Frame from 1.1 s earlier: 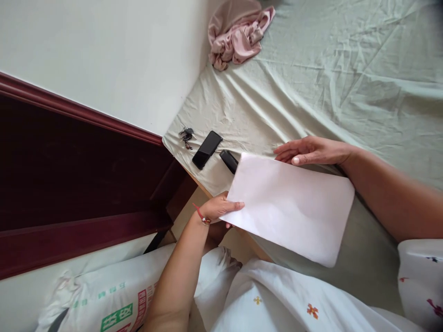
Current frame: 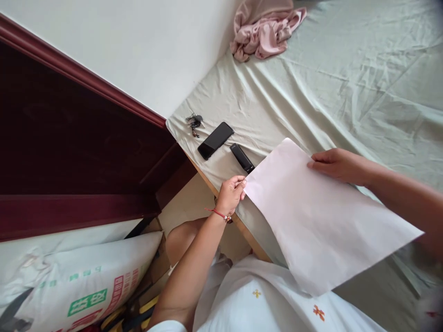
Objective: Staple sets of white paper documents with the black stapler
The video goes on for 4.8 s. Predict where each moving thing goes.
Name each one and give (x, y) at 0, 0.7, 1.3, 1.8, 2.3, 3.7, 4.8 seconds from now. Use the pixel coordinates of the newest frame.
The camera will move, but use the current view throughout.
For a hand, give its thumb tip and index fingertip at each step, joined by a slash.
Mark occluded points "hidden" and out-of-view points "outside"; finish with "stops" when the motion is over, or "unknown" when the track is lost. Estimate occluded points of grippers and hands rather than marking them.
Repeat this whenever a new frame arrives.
stack of white paper: (315, 212) (315, 205) (319, 205) (320, 204) (321, 203) (306, 197) (307, 201)
left hand: (251, 180)/(247, 181) (243, 177)/(234, 165) (244, 177)/(241, 164) (241, 177)/(244, 165) (241, 180)/(245, 165) (259, 187)/(255, 192) (255, 189)/(253, 192)
right hand: (304, 168)/(322, 174) (311, 161)/(313, 169) (314, 159)/(316, 168) (316, 158)/(316, 168) (315, 158)/(318, 166) (310, 168)/(308, 160) (311, 166)/(308, 166)

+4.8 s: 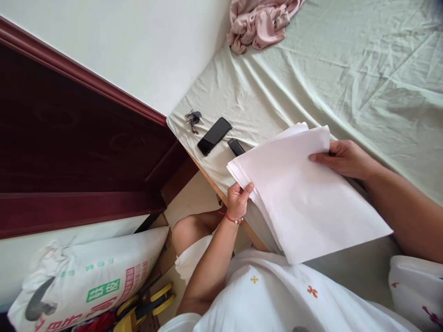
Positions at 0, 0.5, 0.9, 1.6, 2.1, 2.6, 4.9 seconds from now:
stack of white paper: (305, 194) (304, 189) (305, 192) (311, 204) (266, 165) (263, 153) (283, 176)
left hand: (252, 183)/(252, 186) (252, 182)/(251, 179) (246, 181)/(249, 182) (263, 188)/(260, 176) (236, 175)/(228, 168) (232, 173)/(230, 168) (240, 188)/(241, 183)
right hand: (309, 158)/(307, 159) (309, 163)/(305, 154) (308, 162)/(305, 158) (308, 175)/(304, 169) (311, 175)/(298, 147) (313, 165)/(302, 147) (316, 169)/(309, 162)

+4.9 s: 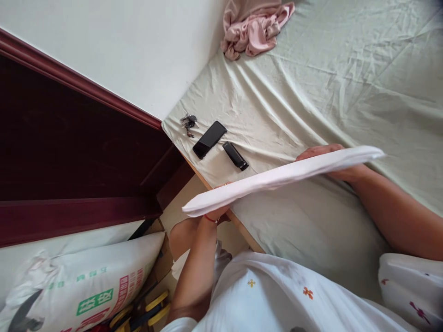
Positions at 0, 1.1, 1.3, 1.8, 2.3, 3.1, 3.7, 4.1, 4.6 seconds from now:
stack of white paper: (277, 178) (271, 145) (272, 141) (274, 172) (313, 207) (308, 199) (308, 198) (313, 203) (312, 201)
left hand: (236, 190)/(237, 185) (228, 181)/(236, 186) (228, 179)/(237, 185) (227, 185)/(227, 198) (261, 189)/(252, 198) (240, 169)/(238, 171) (241, 163)/(239, 155) (242, 167)/(241, 159) (241, 168)/(230, 155)
right hand: (307, 170)/(301, 164) (301, 166)/(295, 152) (301, 162)/(296, 149) (322, 138)/(310, 135) (310, 167)/(308, 170) (302, 158)/(314, 164) (304, 157)/(309, 163) (304, 160)/(310, 165) (305, 160)/(312, 165)

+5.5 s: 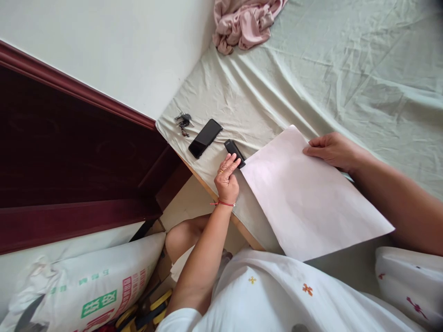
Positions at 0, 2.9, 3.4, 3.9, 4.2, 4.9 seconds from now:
stack of white paper: (308, 196) (294, 199) (298, 207) (303, 216) (307, 223) (286, 222)
black stapler: (235, 153) (233, 154) (224, 172) (219, 186) stops
left hand: (230, 172)/(241, 160) (238, 171)/(231, 154) (235, 184)/(241, 175) (224, 201)/(225, 200) (222, 207)/(233, 210) (238, 211)/(236, 213)

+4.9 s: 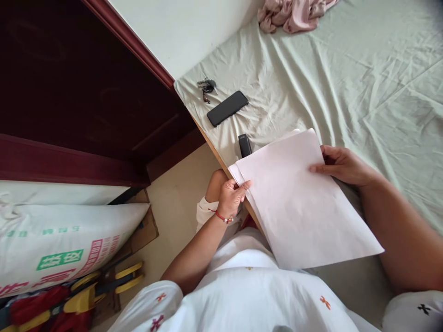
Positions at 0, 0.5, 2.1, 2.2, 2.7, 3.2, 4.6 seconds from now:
stack of white paper: (299, 201) (303, 194) (293, 201) (293, 201) (292, 204) (288, 204) (276, 151)
left hand: (253, 181)/(245, 186) (247, 180)/(239, 188) (252, 183)/(247, 179) (252, 183)/(247, 178) (249, 180)/(247, 176) (250, 182)/(247, 181) (233, 161)/(233, 161)
right hand: (311, 170)/(309, 162) (312, 161)/(308, 158) (309, 164)/(312, 165) (309, 163)/(312, 163) (310, 163)/(313, 166) (311, 169)/(316, 173) (391, 138)/(331, 149)

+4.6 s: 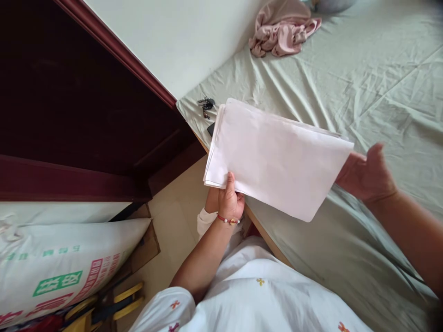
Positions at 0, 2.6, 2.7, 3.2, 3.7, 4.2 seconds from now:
stack of white paper: (273, 159) (301, 190) (308, 194) (322, 223) (312, 217) (312, 208)
left hand: (234, 170)/(234, 170) (259, 190)/(254, 190) (262, 193)/(255, 194) (267, 192)/(256, 201) (237, 171)/(239, 170) (243, 174)/(247, 162)
right hand: (371, 143)/(323, 155) (350, 171)/(363, 142) (356, 160)/(354, 136) (314, 183)/(333, 196) (307, 177)/(314, 187) (311, 175)/(310, 181)

